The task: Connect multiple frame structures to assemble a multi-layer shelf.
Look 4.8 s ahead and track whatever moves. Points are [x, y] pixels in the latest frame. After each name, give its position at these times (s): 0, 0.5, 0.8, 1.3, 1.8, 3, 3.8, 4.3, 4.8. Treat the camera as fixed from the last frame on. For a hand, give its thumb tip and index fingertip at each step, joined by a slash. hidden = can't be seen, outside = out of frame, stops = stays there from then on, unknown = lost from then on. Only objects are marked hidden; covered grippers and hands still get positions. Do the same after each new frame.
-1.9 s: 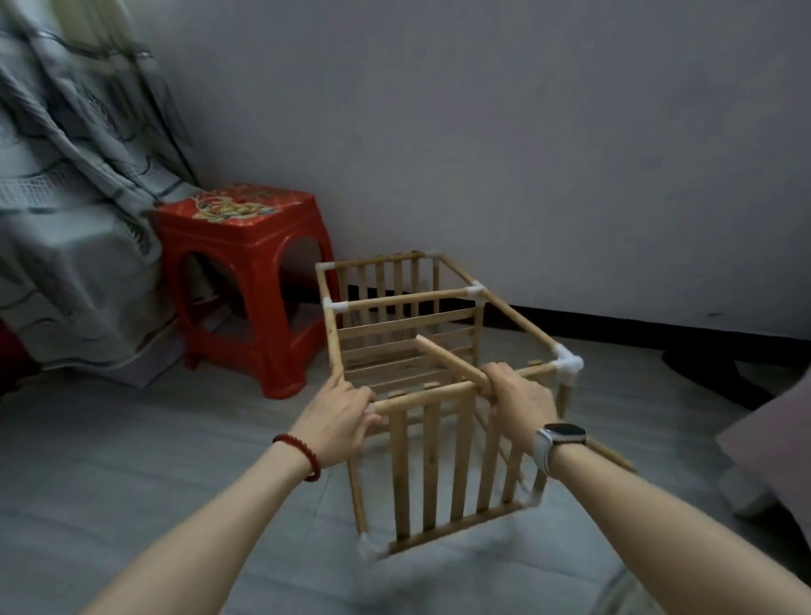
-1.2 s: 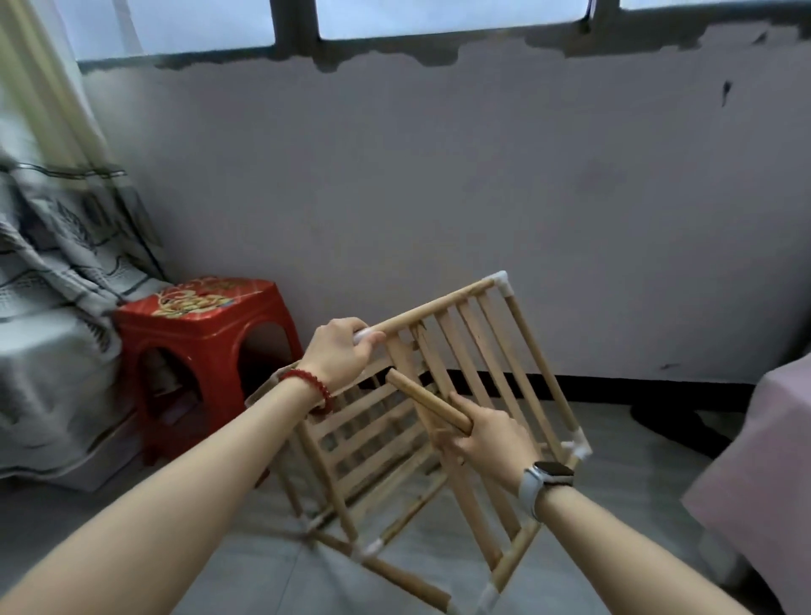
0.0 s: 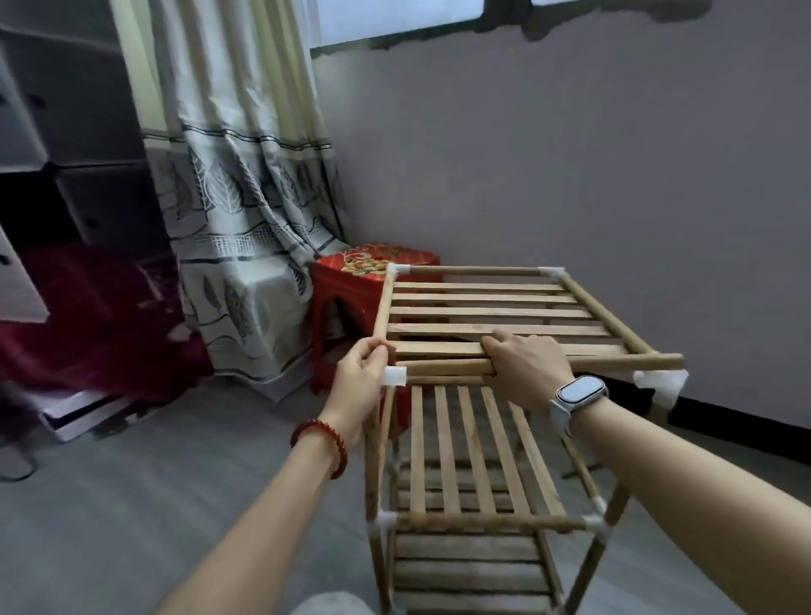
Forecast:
wooden slatted shelf frame: [482, 431] [477, 433] [469, 425] [474, 436] [468, 425] [500, 429] [492, 424] [490, 416] [481, 431]
wooden rod: [539, 365] [521, 435] [523, 432] [543, 394] [522, 383] [477, 393] [481, 403] [465, 387] [455, 381]
left hand: [379, 346]/[397, 350] [373, 358]/[384, 360] [367, 359]/[376, 358] [366, 356]/[381, 359] [366, 358]/[393, 352] [515, 385]/[495, 402] [656, 429]/[616, 450] [607, 446]/[603, 404] [577, 423]/[584, 411]
right hand: [474, 360]/[479, 345] [470, 427]/[470, 426] [477, 414]/[476, 411] [491, 395]/[507, 399] [448, 376]/[460, 381] [608, 385]/[605, 416] [612, 355]/[601, 369] [600, 369]/[589, 416] [604, 418]/[585, 431]

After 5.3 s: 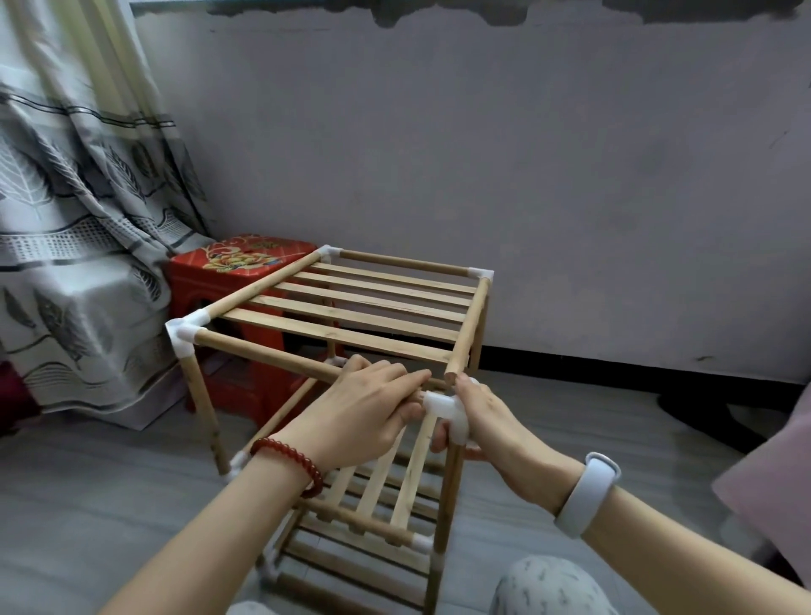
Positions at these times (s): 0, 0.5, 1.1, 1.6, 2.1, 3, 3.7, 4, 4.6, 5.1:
wooden slatted shelf frame: [355, 412] [350, 414] [353, 407] [359, 404] [364, 401] [369, 405] [369, 401] [367, 399] [385, 393] [382, 398]
wooden rod: [314, 369] [311, 367] [301, 364] [293, 364] [286, 369] [281, 366] [328, 341] [333, 341] [390, 342] [393, 341]
left hand: [424, 405]/[436, 359] [483, 401]/[413, 389] [450, 393]/[404, 364] [437, 397]/[401, 404] [409, 396]/[374, 414] [401, 385]/[370, 408] [450, 343]/[425, 357] [332, 315]/[328, 303] [259, 312]/[266, 309] [251, 331]/[272, 329]
right hand: [455, 370]/[432, 383] [457, 325]/[460, 326] [421, 339]/[417, 367] [403, 356]/[404, 385] [407, 402]/[395, 393] [445, 316]/[442, 352] [466, 297]/[463, 306] [433, 311]/[434, 307] [494, 304]/[485, 316] [497, 299]/[494, 294]

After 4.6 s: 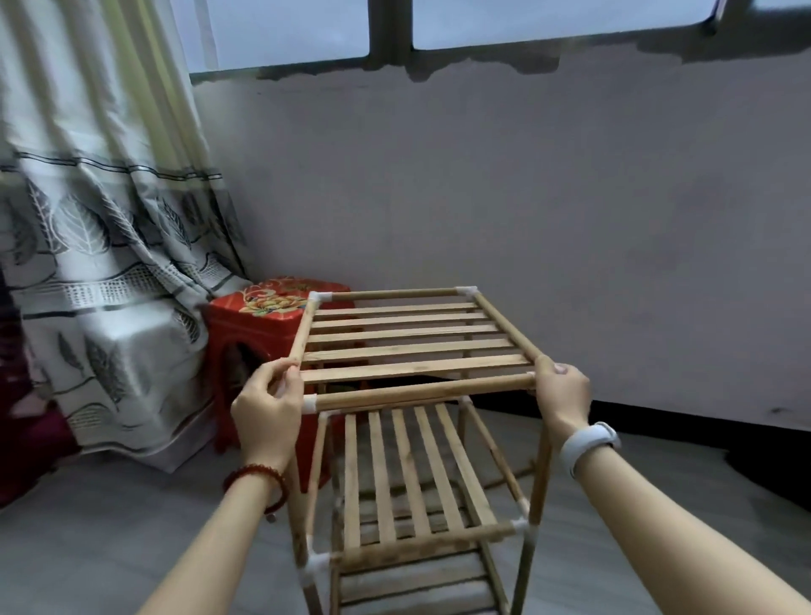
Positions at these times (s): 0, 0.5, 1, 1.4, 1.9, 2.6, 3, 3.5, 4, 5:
wooden slatted shelf frame: [418, 444] [415, 448] [393, 435] [368, 443] [404, 502] [404, 502] [404, 502] [404, 502] [404, 502] [378, 442]
wooden rod: [424, 392] [428, 390] [398, 386] [354, 388] [344, 385] [344, 385] [344, 385] [344, 385] [344, 385] [375, 399]
small wooden mallet: [517, 476] [517, 476] [517, 476] [517, 476] [517, 476] [522, 470] [525, 487] [631, 536] [719, 490] [629, 308]
left hand: [293, 369]/[300, 365] [284, 390]/[306, 388] [286, 375]/[279, 363] [534, 407]/[514, 370] [610, 497]/[602, 477] [503, 499]/[496, 474] [507, 509]/[503, 507] [601, 551]/[602, 551] [676, 524]/[657, 501] [474, 393]/[460, 387]
right hand: [541, 358]/[530, 371] [544, 353]/[539, 346] [514, 360]/[509, 357] [554, 412]/[544, 427] [663, 524]/[660, 541] [575, 567]/[583, 542] [578, 575]/[581, 545] [657, 510]/[664, 518] [723, 405]/[718, 423] [579, 242]/[586, 262]

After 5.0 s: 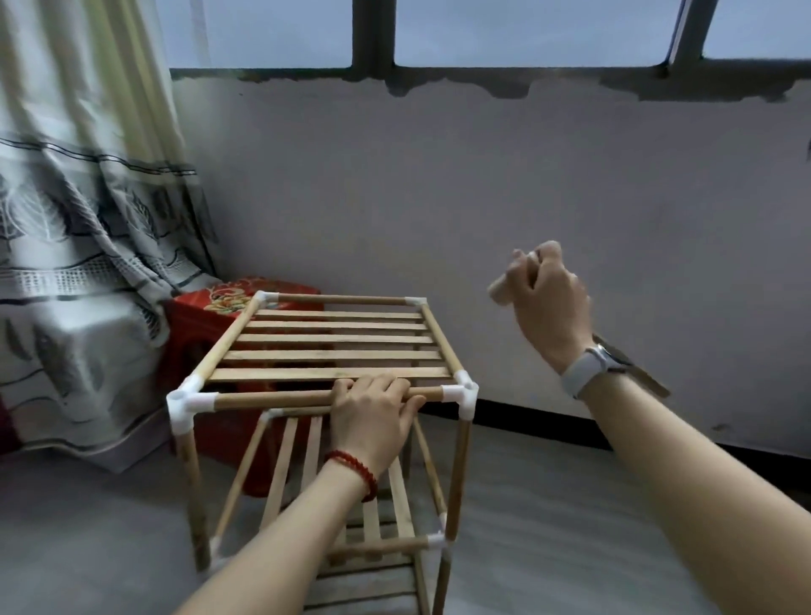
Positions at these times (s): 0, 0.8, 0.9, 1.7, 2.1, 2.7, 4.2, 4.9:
wooden slatted shelf frame: [336, 444] [337, 438] [332, 439] [329, 441] [337, 468] [337, 468] [366, 474] [373, 465]
wooden rod: [327, 398] [330, 402] [328, 400] [327, 396] [330, 398] [330, 398] [499, 376] [497, 361]
small wooden mallet: [564, 320] [548, 385] [558, 347] [519, 425] [484, 440] [450, 420] [607, 418] [605, 425]
left hand: [419, 394]/[408, 388] [420, 399]/[406, 394] [420, 402]/[407, 400] [398, 354]/[409, 357] [423, 389]/[439, 396] [376, 365]/[387, 408] [497, 433]/[505, 414] [495, 422]/[471, 398]
right hand: [516, 255]/[523, 274] [464, 355]/[481, 361] [478, 298]/[495, 307] [454, 383]/[449, 359] [433, 413]/[435, 384] [419, 410]/[419, 403] [532, 372]/[553, 382] [508, 376]/[525, 373]

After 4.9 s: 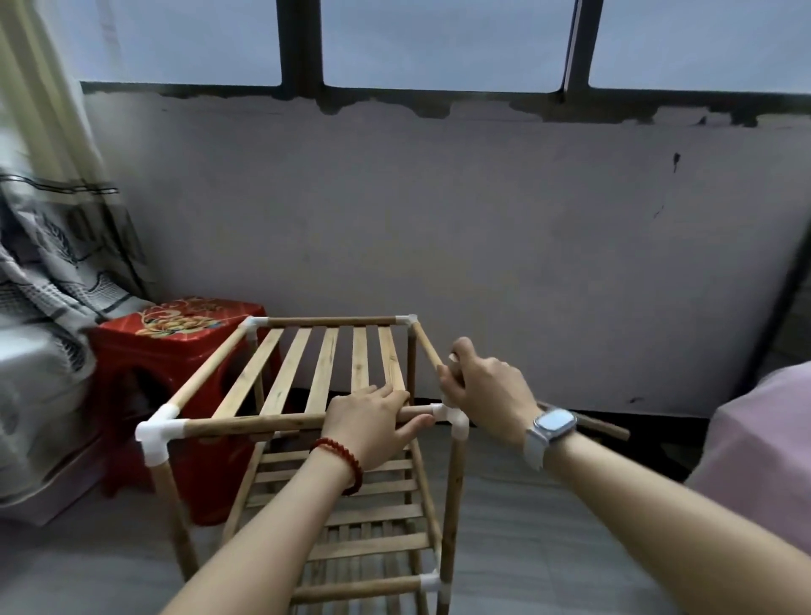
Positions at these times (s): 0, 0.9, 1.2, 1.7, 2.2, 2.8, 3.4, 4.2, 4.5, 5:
wooden slatted shelf frame: [323, 463] [324, 467] [321, 456] [323, 468] [324, 462] [329, 475] [332, 495] [378, 479] [376, 477] [371, 471]
wooden rod: [430, 355] [430, 359] [430, 357] [430, 357] [431, 359] [431, 358] [382, 337] [362, 329] stops
small wooden mallet: [522, 401] [522, 417] [525, 377] [532, 366] [520, 420] [432, 416] [504, 397] [639, 432] [612, 440] [645, 379]
left hand: [431, 409]/[410, 391] [431, 413]/[413, 389] [430, 411]/[413, 388] [429, 411]/[410, 387] [430, 415]/[412, 390] [222, 439]/[211, 418] [451, 517]/[448, 427] [497, 446]/[496, 406] [497, 441]/[496, 407] [500, 442]/[495, 399]
right hand: [438, 367]/[453, 363] [451, 342]/[461, 350] [459, 312]/[466, 319] [440, 324]/[453, 321] [454, 351]/[468, 356] [358, 399]/[368, 385] [456, 358]/[460, 358] [546, 394]/[568, 394] [521, 397]/[549, 400] [574, 317]/[596, 328]

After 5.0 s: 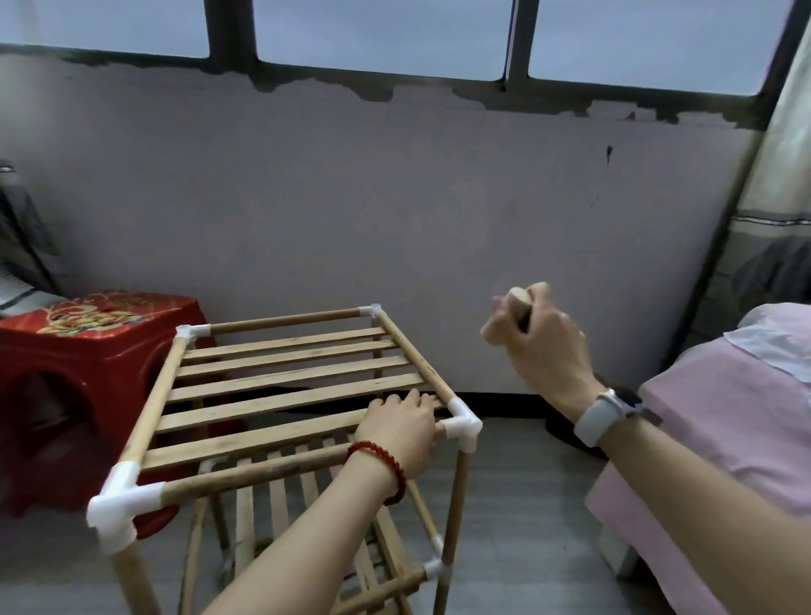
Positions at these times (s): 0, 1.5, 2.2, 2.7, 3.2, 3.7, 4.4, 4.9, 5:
wooden slatted shelf frame: [298, 469] [297, 499] [318, 449] [319, 447] [317, 439] [313, 456] [305, 456] [314, 450] [325, 452]
wooden rod: [285, 320] [247, 320] [222, 335] [226, 333] [223, 331] [223, 335] [212, 333] [221, 332] [221, 339]
small wooden mallet: [564, 358] [431, 427] [519, 306] [495, 430] [511, 347] [486, 416] [474, 416] [490, 403] [466, 395]
left hand: [433, 429]/[430, 386] [213, 476]/[213, 440] [431, 430]/[396, 382] [385, 414]/[397, 374] [375, 411]/[396, 363] [367, 422]/[383, 373] [325, 413]/[338, 381] [345, 410]/[341, 397] [367, 409]/[360, 396]
right hand: [498, 299]/[520, 310] [358, 384]/[377, 386] [456, 242]/[472, 255] [413, 373]/[434, 370] [446, 289]/[463, 297] [396, 380]/[417, 374] [384, 386]/[404, 383] [410, 352]/[428, 360] [397, 344]/[413, 347]

